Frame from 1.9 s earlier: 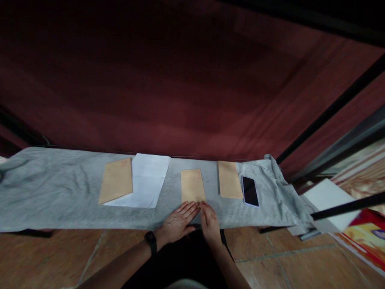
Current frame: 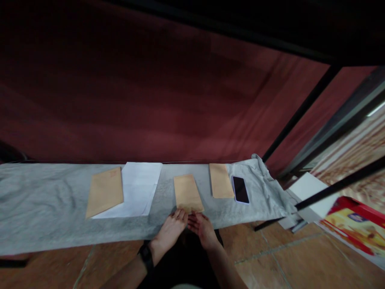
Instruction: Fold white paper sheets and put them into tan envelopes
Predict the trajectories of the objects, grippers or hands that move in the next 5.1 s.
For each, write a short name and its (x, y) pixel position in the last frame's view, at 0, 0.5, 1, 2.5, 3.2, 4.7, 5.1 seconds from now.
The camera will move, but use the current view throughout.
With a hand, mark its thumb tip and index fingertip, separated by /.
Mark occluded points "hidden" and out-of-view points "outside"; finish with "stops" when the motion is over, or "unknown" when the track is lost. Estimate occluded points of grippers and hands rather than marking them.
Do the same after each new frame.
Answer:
tan envelope: (188, 193) (219, 175) (220, 181) stops
white paper sheet: (139, 189) (139, 189) (137, 189) (183, 194) stops
left hand: (178, 222)/(187, 217) (165, 217)/(167, 204) (138, 220)/(143, 212) (177, 221)/(175, 207) (175, 207)/(172, 195) (182, 203)/(181, 191) (176, 197)/(173, 187)
right hand: (196, 212)/(193, 215) (220, 193)/(221, 197) (223, 197)/(219, 202) (199, 204)/(199, 199) (188, 206)/(190, 194) (187, 203)/(189, 192) (192, 199)/(196, 189)

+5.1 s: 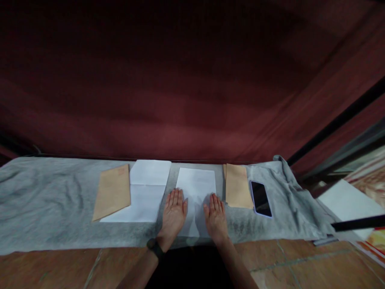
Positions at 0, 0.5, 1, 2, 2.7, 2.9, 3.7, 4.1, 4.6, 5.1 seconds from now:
left hand: (186, 202)/(183, 190) (195, 181)/(198, 173) (185, 179)/(183, 170) (186, 185)/(183, 176) (184, 214)/(182, 200) (179, 217)/(176, 202) (190, 235)/(191, 216) (184, 224)/(184, 207) (194, 187)/(197, 178) (190, 182)/(187, 173)
right hand: (205, 206)/(209, 194) (197, 179)/(197, 172) (206, 177)/(210, 170) (206, 188)/(209, 180) (200, 214)/(203, 201) (207, 218)/(211, 204) (203, 229)/(206, 213) (211, 221)/(213, 207) (199, 185)/(199, 178) (206, 180)/(211, 174)

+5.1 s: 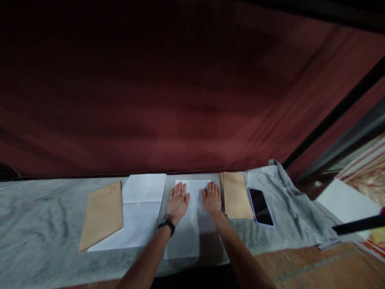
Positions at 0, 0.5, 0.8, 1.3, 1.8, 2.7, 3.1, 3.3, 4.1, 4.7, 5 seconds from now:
white paper sheet: (194, 215) (194, 215) (194, 215) (194, 217) (191, 237) (190, 220) stops
left hand: (187, 195)/(184, 185) (180, 216)/(179, 203) (176, 259)/(179, 239) (166, 259)/(180, 245) (166, 280)/(172, 274) (168, 234)/(166, 216) (174, 234)/(177, 218) (189, 229)/(190, 213) (180, 220)/(173, 208) (181, 222)/(174, 208) (179, 223)/(172, 210)
right hand: (204, 192)/(209, 184) (211, 234)/(213, 218) (218, 243)/(216, 227) (220, 257)/(216, 238) (229, 260)/(217, 245) (216, 227)/(215, 227) (212, 228)/(213, 217) (194, 221)/(192, 208) (203, 214)/(209, 202) (191, 233)/(193, 217) (204, 234)/(208, 218)

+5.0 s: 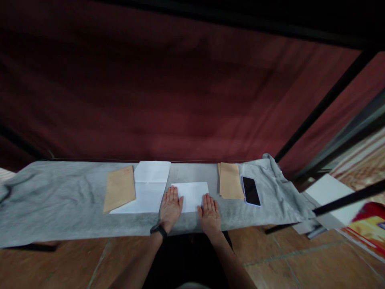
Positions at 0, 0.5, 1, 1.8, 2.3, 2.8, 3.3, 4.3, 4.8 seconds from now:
white paper sheet: (190, 197) (190, 197) (190, 197) (190, 197) (190, 196) (193, 183) (195, 200) (192, 200) (192, 200)
left hand: (181, 199)/(176, 189) (198, 210)/(194, 198) (184, 210)/(179, 199) (184, 211)/(180, 199) (177, 201)/(174, 195) (181, 193)/(183, 187) (180, 207)/(177, 192) (190, 202)/(193, 191) (187, 199)/(184, 188)
right hand: (201, 208)/(205, 196) (205, 210)/(209, 198) (204, 208)/(209, 197) (197, 193)/(200, 183) (201, 209)/(204, 197) (202, 195)/(197, 186) (215, 207)/(216, 200) (191, 196)/(190, 189) (197, 197)/(201, 187)

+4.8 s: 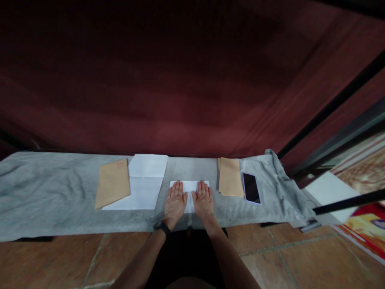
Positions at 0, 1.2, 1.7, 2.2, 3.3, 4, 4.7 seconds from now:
left hand: (184, 195)/(182, 184) (177, 199)/(173, 189) (196, 204)/(195, 192) (186, 203)/(184, 191) (196, 201)/(195, 189) (185, 198)/(179, 184) (187, 201)/(184, 189)
right hand: (195, 193)/(199, 183) (199, 214)/(204, 201) (202, 216)/(206, 202) (191, 195)/(191, 185) (200, 194)/(203, 183) (199, 194)/(202, 183) (198, 206)/(203, 193)

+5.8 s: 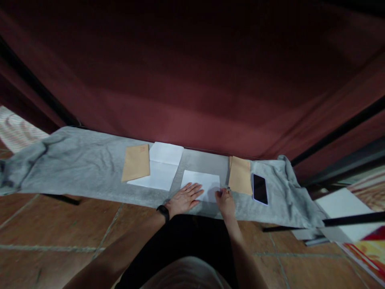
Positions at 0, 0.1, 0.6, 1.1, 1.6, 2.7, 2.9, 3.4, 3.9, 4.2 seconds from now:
white paper sheet: (201, 185) (201, 185) (220, 165) (205, 185) (204, 185) (204, 185) (204, 185) (203, 188) (204, 183) (204, 182)
left hand: (198, 202)/(204, 193) (198, 202)/(204, 193) (191, 189)/(192, 177) (195, 187)/(198, 180) (206, 190)/(209, 182) (194, 181)/(198, 176) (185, 186)/(192, 182) (183, 196)/(190, 190) (188, 186)/(189, 188) (188, 184)/(188, 188)
right hand: (219, 193)/(220, 191) (219, 192)/(219, 192) (227, 179)/(225, 175) (207, 208)/(201, 202) (208, 209)/(202, 198) (206, 209)/(202, 198) (208, 209)/(202, 199) (210, 210)/(205, 200) (216, 192)/(216, 184) (215, 190)/(218, 181)

